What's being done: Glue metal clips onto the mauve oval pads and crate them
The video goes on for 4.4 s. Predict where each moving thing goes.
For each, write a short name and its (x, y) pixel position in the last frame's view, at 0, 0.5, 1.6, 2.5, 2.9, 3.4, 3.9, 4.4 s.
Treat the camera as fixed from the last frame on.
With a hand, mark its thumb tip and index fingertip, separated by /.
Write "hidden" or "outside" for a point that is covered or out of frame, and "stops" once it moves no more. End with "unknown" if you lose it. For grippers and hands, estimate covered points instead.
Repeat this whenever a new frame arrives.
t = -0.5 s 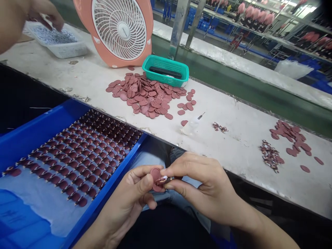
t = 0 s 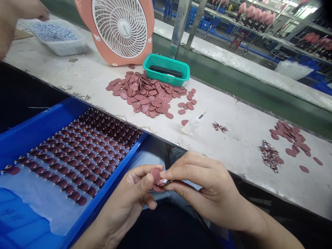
mauve oval pad: (157, 178) (158, 177) (156, 175) (148, 171) (143, 172) (134, 172) (133, 157) (108, 161)
small metal clip: (163, 182) (163, 183) (163, 191) (151, 180) (146, 176) (138, 174) (135, 164) (102, 169)
left hand: (156, 175)/(161, 176) (156, 172)/(161, 174) (156, 176)/(160, 172) (147, 168)/(152, 169) (142, 167)/(148, 170) (133, 166)/(146, 169) (118, 165)/(130, 163) (98, 171)/(100, 174)
right hand: (168, 186)/(161, 182) (169, 185)/(161, 178) (166, 186)/(162, 184) (156, 179)/(149, 178) (148, 188)/(142, 156) (140, 180)/(134, 170) (142, 164)/(135, 159) (120, 181)/(116, 178)

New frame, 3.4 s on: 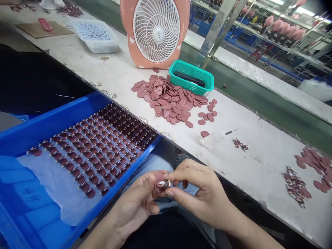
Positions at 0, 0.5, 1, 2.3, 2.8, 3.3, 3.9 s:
mauve oval pad: (160, 181) (155, 165) (119, 162) hidden hidden hidden hidden
small metal clip: (164, 184) (161, 172) (123, 169) hidden hidden hidden hidden
left hand: (159, 174)/(168, 178) (144, 170)/(151, 168) (120, 170)/(119, 173) unknown
right hand: (168, 192)/(163, 181) (166, 173)/(163, 168) (143, 187)/(141, 183) (300, 130)/(293, 128) (261, 102)/(265, 102) (225, 81)/(227, 82) (233, 96)/(233, 98)

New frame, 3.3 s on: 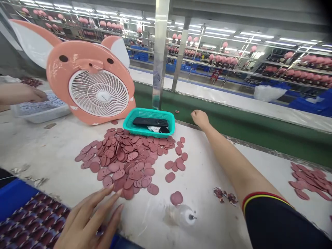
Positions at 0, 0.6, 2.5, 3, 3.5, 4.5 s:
clear plastic glue bottle: (181, 216) (181, 216) (183, 224) hidden hidden hidden
bunch of small metal clips: hidden (202, 134) (230, 227) stops
left hand: (113, 214)/(119, 197) (134, 180)/(134, 171) unknown
right hand: (190, 116)/(193, 115) (200, 133)/(202, 133) (181, 236)/(183, 209) unknown

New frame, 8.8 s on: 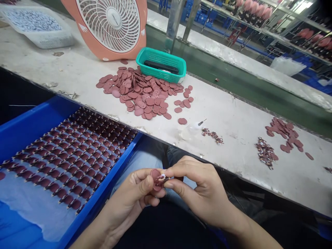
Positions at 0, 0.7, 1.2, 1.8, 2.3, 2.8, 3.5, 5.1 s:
mauve oval pad: (156, 178) (150, 198) (147, 181) (147, 183) (139, 182) (126, 182) (93, 154) hidden
small metal clip: (162, 178) (166, 227) (158, 191) (157, 187) (150, 179) (143, 178) (105, 161) hidden
left hand: (157, 175)/(163, 181) (161, 222)/(162, 194) (153, 182)/(160, 178) (154, 179)/(160, 181) (143, 176)/(151, 175) (130, 174)/(148, 175) (108, 160)/(110, 163) unknown
right hand: (166, 183)/(161, 178) (171, 218)/(164, 218) (164, 189)/(158, 187) (163, 187)/(158, 185) (159, 188)/(155, 168) (147, 182)/(140, 177) (115, 172)/(107, 169) (185, 137)/(201, 125)

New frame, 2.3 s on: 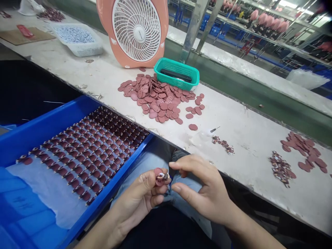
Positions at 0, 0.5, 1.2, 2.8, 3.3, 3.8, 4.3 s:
clear plastic glue bottle: (201, 138) (201, 138) (201, 138) (201, 138) (207, 145) (193, 153) (176, 185)
mauve oval pad: (158, 176) (148, 174) (118, 147) hidden (41, 159) stops
small metal clip: (163, 177) (157, 175) (122, 156) hidden hidden hidden hidden
mauve oval pad: hidden hidden hidden hidden (164, 134) (169, 157) (166, 209)
left hand: (158, 173)/(163, 174) (147, 169)/(161, 173) (126, 155)/(126, 159) unknown
right hand: (173, 186)/(171, 166) (161, 179)/(155, 173) (132, 166)/(126, 162) (196, 142)/(213, 131) (199, 147)/(203, 140) (175, 157)/(181, 151) (172, 202)/(168, 184)

